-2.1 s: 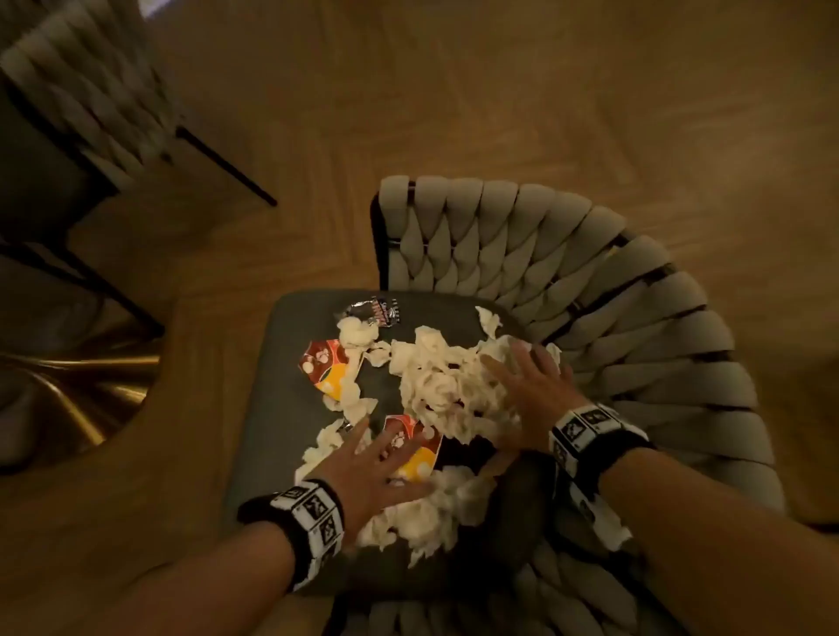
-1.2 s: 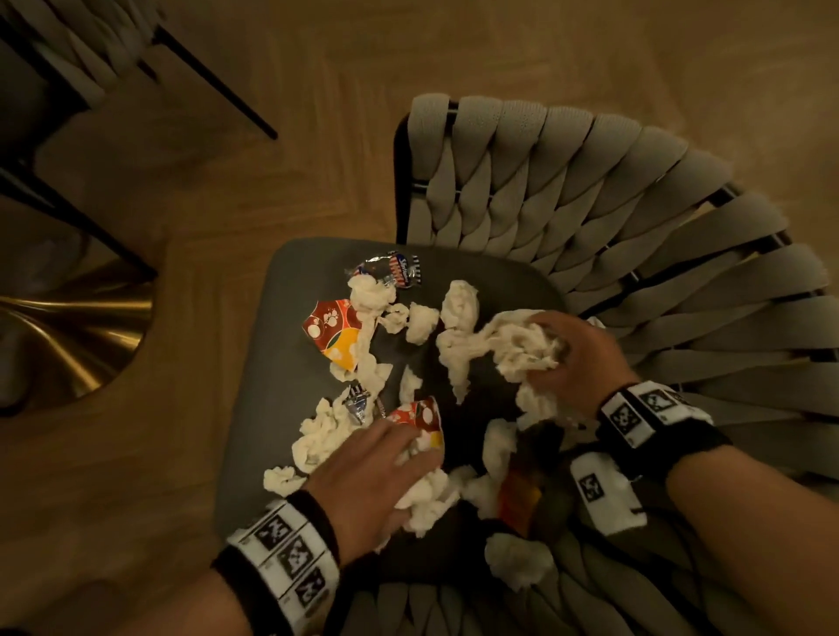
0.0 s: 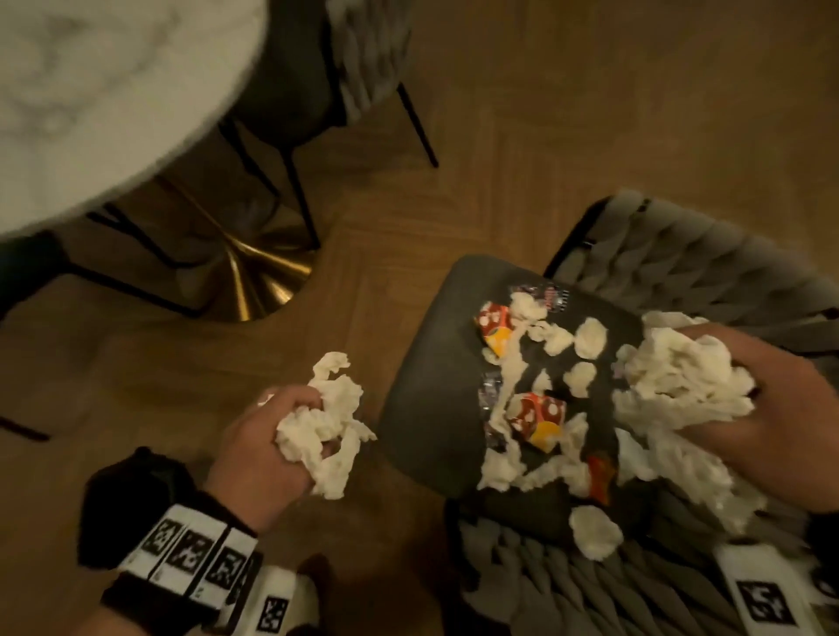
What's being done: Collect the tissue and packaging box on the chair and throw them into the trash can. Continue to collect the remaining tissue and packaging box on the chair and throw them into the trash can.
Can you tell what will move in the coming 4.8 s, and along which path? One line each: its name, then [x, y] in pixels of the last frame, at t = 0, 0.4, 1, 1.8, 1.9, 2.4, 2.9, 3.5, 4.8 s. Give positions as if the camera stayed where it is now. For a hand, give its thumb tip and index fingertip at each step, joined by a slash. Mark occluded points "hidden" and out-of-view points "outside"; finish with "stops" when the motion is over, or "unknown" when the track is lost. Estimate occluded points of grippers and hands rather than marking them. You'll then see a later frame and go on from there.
red and yellow carton with tissue: [539, 420] [539, 420] [539, 420] [539, 420] [539, 420] [539, 420] [539, 420] [539, 420] [565, 386]
red-orange wrapper with tissues: [598, 477] [598, 477] [598, 477] [598, 477] [598, 477] [598, 477] [598, 477] [598, 477] [599, 405]

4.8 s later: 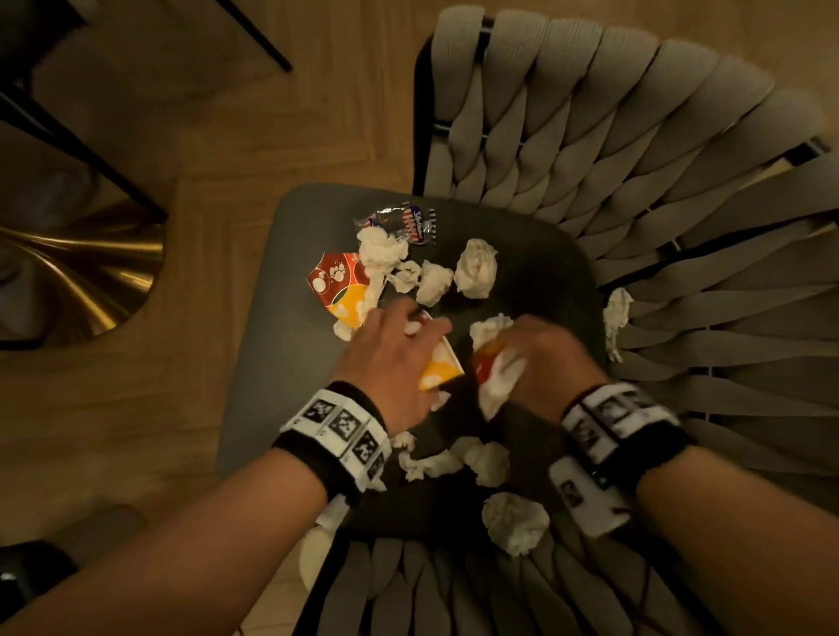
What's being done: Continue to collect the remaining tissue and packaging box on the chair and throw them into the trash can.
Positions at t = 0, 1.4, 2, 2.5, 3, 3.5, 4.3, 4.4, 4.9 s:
red and yellow carton with tissue: [435, 357] [506, 367] [479, 361] outside outside outside outside outside hidden
red-orange wrapper with tissues: [493, 363] [584, 318] [578, 338] [377, 422] outside outside outside outside hidden
left hand: [439, 393]/[447, 320] [485, 412]/[533, 341] [465, 400]/[491, 341] [81, 588]/[59, 489] outside outside outside outside outside
right hand: [499, 378]/[488, 353] [574, 318]/[599, 317] [579, 338]/[586, 328] [350, 458]/[368, 411] outside outside outside outside outside

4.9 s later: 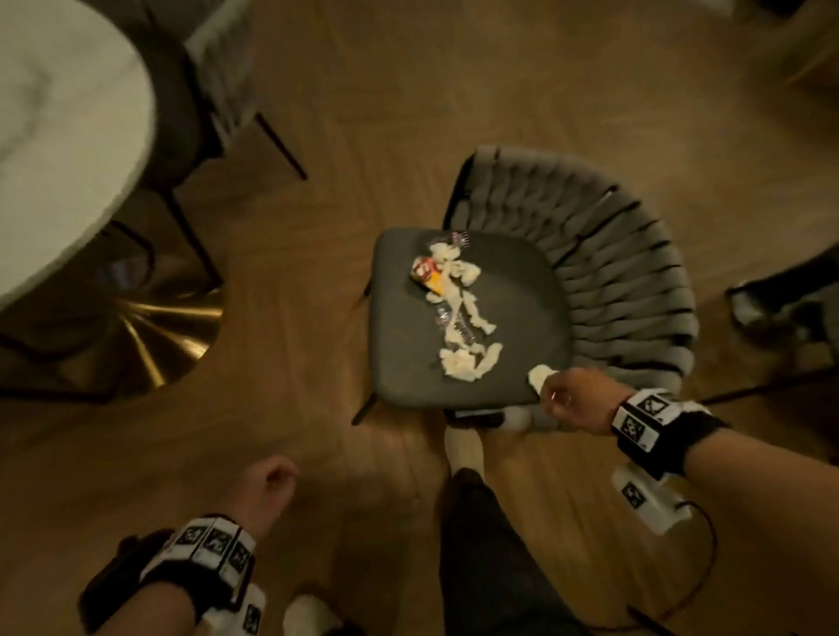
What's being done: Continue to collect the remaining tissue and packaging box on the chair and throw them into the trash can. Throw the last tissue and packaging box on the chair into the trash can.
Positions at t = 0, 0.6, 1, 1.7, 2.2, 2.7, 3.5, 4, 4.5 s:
red and yellow carton with tissue: [427, 274] [427, 274] [427, 274] [427, 274] [427, 274] [427, 274] [456, 275] [446, 265] [290, 363]
crumpled tissues with candy wrapper: [452, 257] [452, 257] [452, 257] [472, 292] [488, 314] [481, 329] [504, 309] [501, 310] [354, 342]
left hand: [291, 486]/[301, 482] [464, 384]/[487, 341] [474, 363]/[485, 346] [463, 333]/[465, 325] [469, 348]/[458, 314] [442, 329]/[448, 321] [467, 274]/[440, 254] [454, 268]/[447, 271] [312, 367]/[309, 367]
right hand: [549, 409]/[547, 411] [531, 379]/[526, 381] [502, 271]/[504, 268] [472, 289]/[476, 284] [488, 313]/[491, 310] [484, 340]/[470, 328] [500, 303]/[494, 300] [494, 305]/[492, 302] [346, 331]/[345, 328]

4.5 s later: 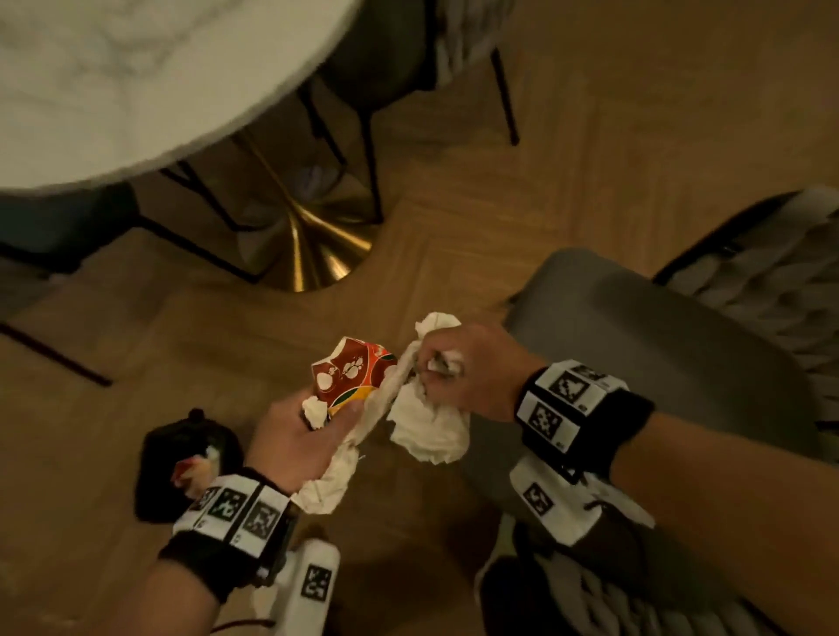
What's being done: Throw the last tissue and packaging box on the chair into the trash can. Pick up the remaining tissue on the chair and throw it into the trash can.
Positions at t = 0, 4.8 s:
crumpled tissues with candy wrapper: [431, 404] [186, 472]
strip of white tissue: [623, 505] [117, 524]
right hand: [427, 387]/[429, 380] [135, 516]/[134, 513]

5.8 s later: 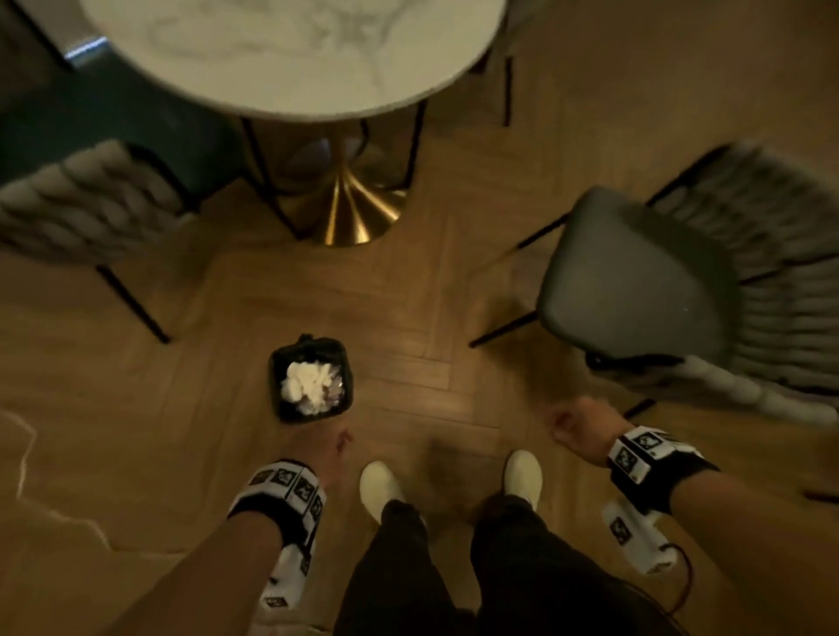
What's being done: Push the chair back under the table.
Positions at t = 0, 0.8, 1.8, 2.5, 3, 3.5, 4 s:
gray woven-back chair: [682, 288] [682, 288] [670, 304] [586, 309] [525, 282] [465, 240] [456, 231]
left hand: [346, 448]/[351, 449] [807, 420]/[821, 426] outside [778, 400]/[701, 391] [674, 370]/[611, 389] [588, 302]/[528, 322] [565, 290]/[510, 304]
right hand: [551, 428]/[546, 432] outside outside [809, 367]/[778, 338] [695, 349]/[686, 321] [610, 281]/[607, 264] [591, 268]/[595, 253]

